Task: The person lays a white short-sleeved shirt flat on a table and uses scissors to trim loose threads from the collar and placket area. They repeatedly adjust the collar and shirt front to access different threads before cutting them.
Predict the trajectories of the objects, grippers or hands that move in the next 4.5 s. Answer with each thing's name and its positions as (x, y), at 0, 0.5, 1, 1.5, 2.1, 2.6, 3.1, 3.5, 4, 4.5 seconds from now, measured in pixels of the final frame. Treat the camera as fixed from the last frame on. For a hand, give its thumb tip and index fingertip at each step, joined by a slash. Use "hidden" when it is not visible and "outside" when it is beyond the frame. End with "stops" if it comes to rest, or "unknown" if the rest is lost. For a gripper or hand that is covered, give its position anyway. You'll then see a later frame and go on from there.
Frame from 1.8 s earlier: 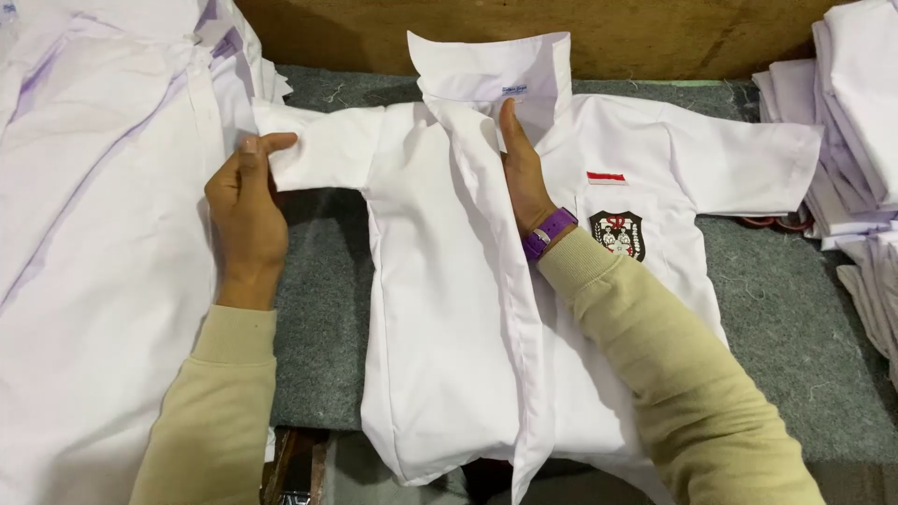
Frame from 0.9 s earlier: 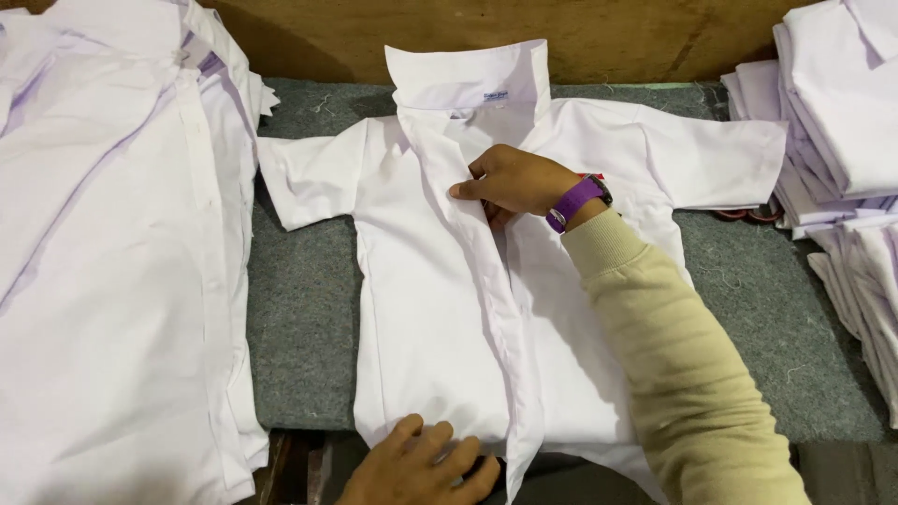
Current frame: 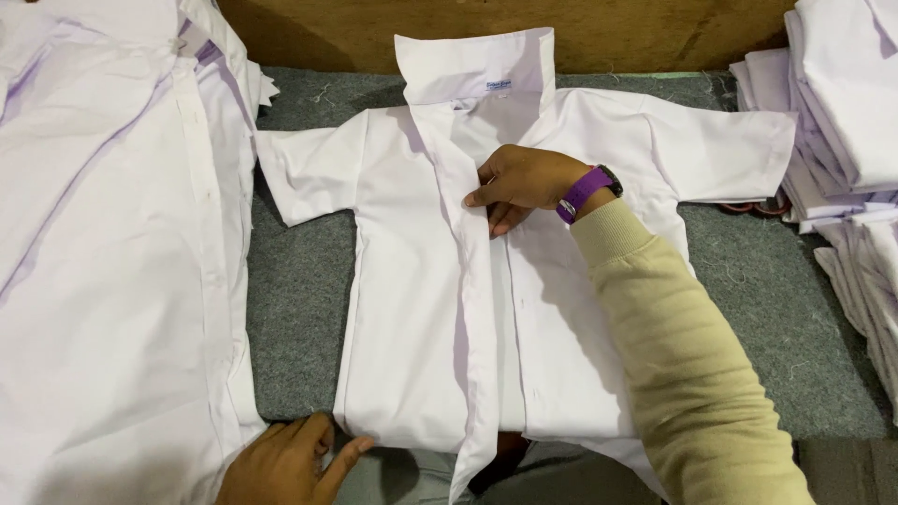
white short-sleeved shirt with pocket badge: (508, 269) (503, 268) (503, 262) (498, 247) (494, 248) (491, 254) (488, 265) stops
left hand: (367, 444)/(320, 456) (330, 430)/(312, 425) (425, 84)/(401, 79) (368, 73)/(370, 77) (362, 79)/(347, 59) (376, 95)/(355, 71) (434, 107)/(426, 82) (478, 162)/(466, 133) (437, 144)/(384, 125) (468, 149)/(453, 128)
right hand: (466, 203)/(488, 209) (468, 191)/(490, 207) (530, 97)/(567, 58) (618, 60)/(605, 64) (626, 54)/(631, 84) (613, 87)/(611, 98) (607, 80)/(631, 50) (489, 150)/(501, 129) (554, 138)/(590, 113) (499, 161)/(511, 133)

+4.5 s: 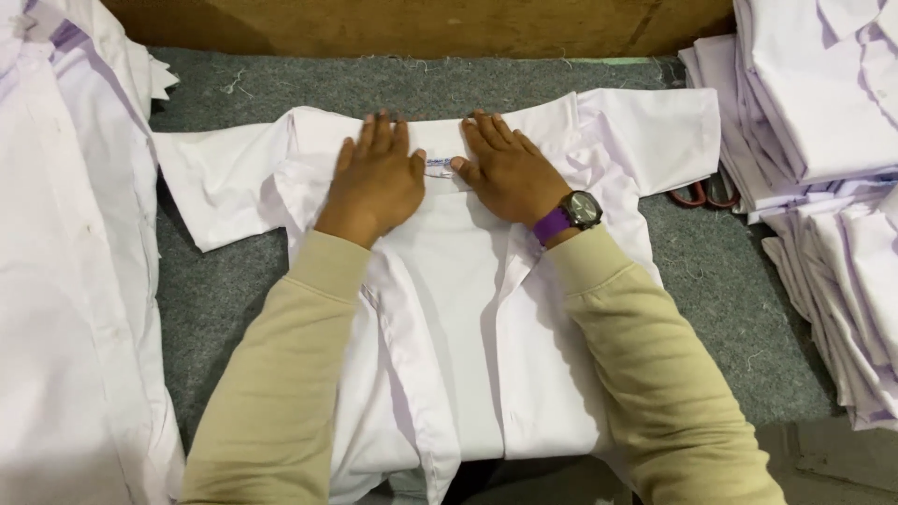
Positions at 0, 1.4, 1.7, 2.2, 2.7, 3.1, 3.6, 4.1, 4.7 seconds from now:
left hand: (421, 149)/(401, 123) (308, 142)/(301, 145) (291, 111)/(286, 116) (321, 150)/(334, 117) (312, 139)/(315, 113) (310, 122)/(308, 104) (333, 125)/(323, 112) (348, 138)/(342, 117) (354, 145)/(352, 136)
right hand: (456, 160)/(466, 127) (571, 123)/(588, 110) (590, 109)/(609, 75) (575, 140)/(571, 118) (604, 125)/(600, 100) (607, 110)/(607, 95) (576, 116)/(594, 102) (565, 125)/(575, 111) (560, 130)/(568, 124)

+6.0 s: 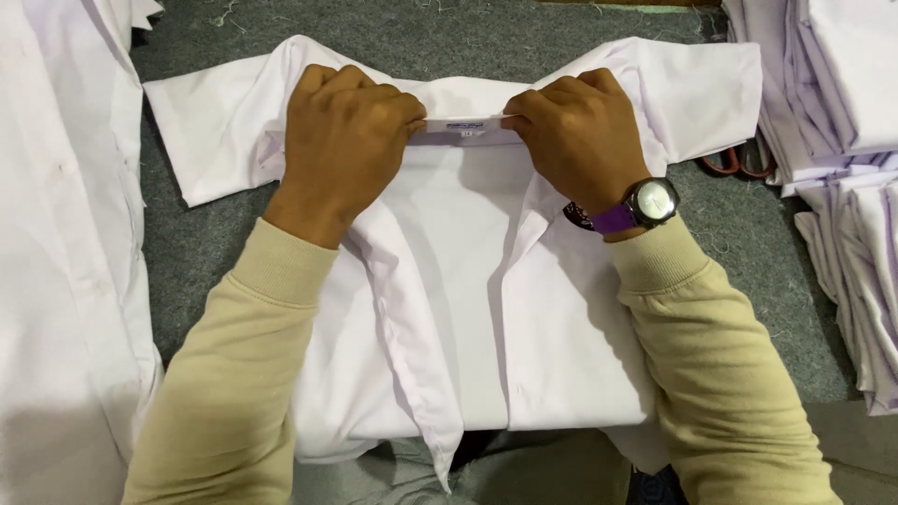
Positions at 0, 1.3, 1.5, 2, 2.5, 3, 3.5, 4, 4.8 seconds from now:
left hand: (393, 115)/(409, 134) (319, 101)/(306, 109) (310, 86)/(298, 92) (317, 98)/(314, 102) (303, 44)/(291, 63) (358, 73)/(315, 70) (318, 37)/(316, 40) (329, 45)/(322, 44) (361, 101)/(353, 58)
right hand: (513, 112)/(520, 117) (608, 87)/(618, 89) (608, 83)/(624, 84) (610, 93)/(620, 93) (631, 53)/(646, 71) (574, 88)/(585, 69) (525, 139)/(528, 94) (530, 110)/(577, 25) (501, 155)/(523, 85)

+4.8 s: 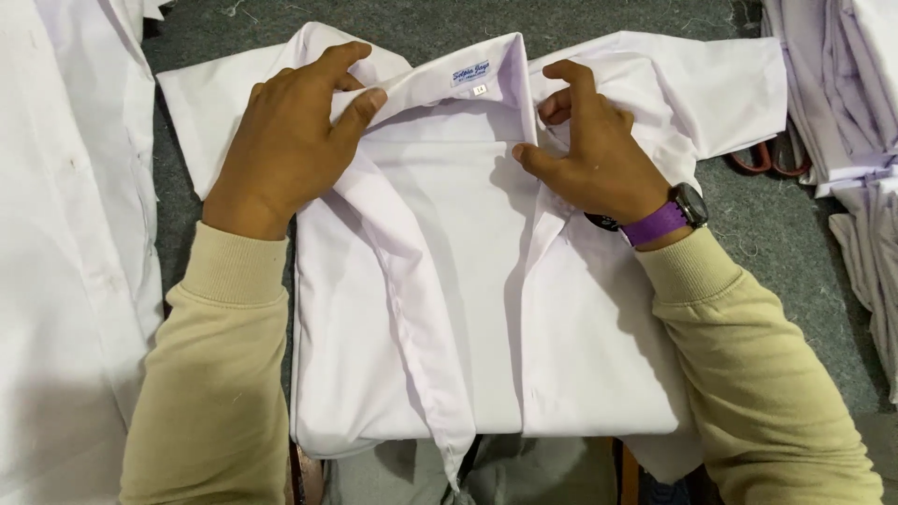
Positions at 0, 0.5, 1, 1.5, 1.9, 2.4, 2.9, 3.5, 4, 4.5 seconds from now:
left hand: (375, 98)/(368, 53) (360, 102)/(360, 84) (303, 67)/(329, 33) (288, 80)/(351, 13) (320, 149)/(390, 99) (404, 120)/(416, 55) (448, 157)/(419, 88) stops
right hand: (520, 154)/(544, 80) (541, 123)/(548, 110) (650, 25)/(660, 9) (772, 21)/(723, 5) (635, 86)/(646, 67) (614, 123)/(618, 113) (552, 154)/(550, 78) (571, 91)/(569, 95) (567, 105)/(566, 103) outside/(678, 16)

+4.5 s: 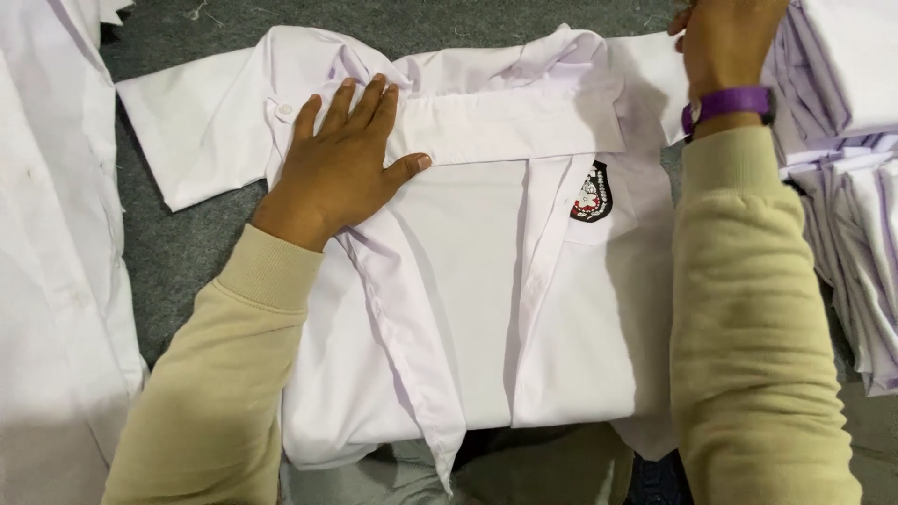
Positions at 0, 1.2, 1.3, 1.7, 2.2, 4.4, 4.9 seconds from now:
scissors with red and black handles: (747, 136) (747, 136) (747, 136) (747, 136) (747, 136) (722, 49) (557, 88)
left hand: (424, 154)/(392, 86) (425, 155)/(392, 90) (426, 155)/(393, 90) (425, 154)/(394, 90) (424, 154)/(395, 91) (465, 103)/(476, 103) (464, 97)/(466, 104)
right hand: outside/(640, 12) (532, 73)/(509, 63) (483, 111)/(476, 97) (484, 97)/(485, 104) (486, 104)/(477, 104) (704, 118)/(737, 34) (586, 159)/(576, 115)

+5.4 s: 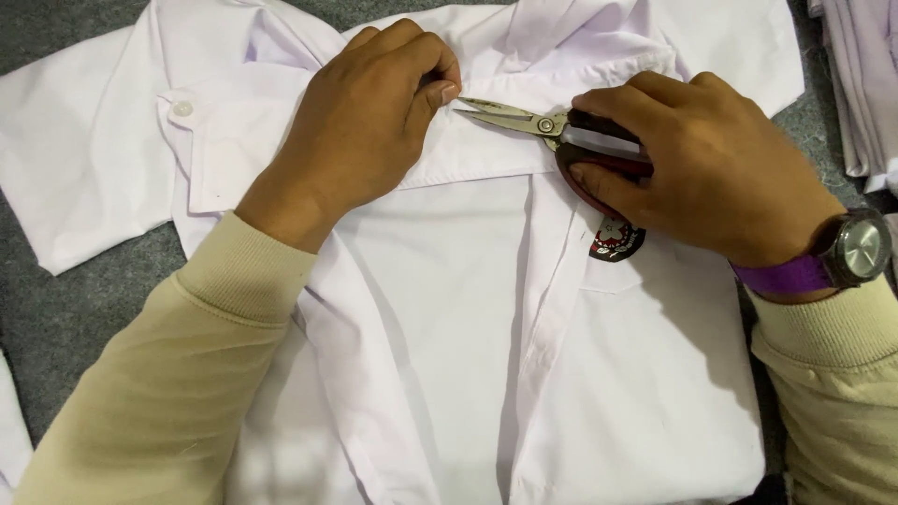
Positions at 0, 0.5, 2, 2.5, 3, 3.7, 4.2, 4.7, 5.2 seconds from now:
scissors with red and black handles: (554, 126) (536, 120) (524, 114) (532, 112) (576, 84) (621, 125) (614, 123) (580, 114) (572, 114)
left hand: (443, 85)/(446, 94) (442, 85)/(446, 99) (436, 82)/(446, 100) (413, 27)/(419, 46) (412, 58)/(422, 26) (491, 108)/(491, 119) (472, 98)/(479, 117) (396, 18)/(403, 8) (447, 101)/(449, 96)
right hand: (585, 170)/(583, 103) (564, 166)/(559, 100) (551, 162)/(546, 100) (560, 157)/(557, 100) (600, 139)/(606, 71) (655, 172)/(646, 99) (650, 171)/(642, 100) (614, 165)/(609, 91) (603, 165)/(599, 91)

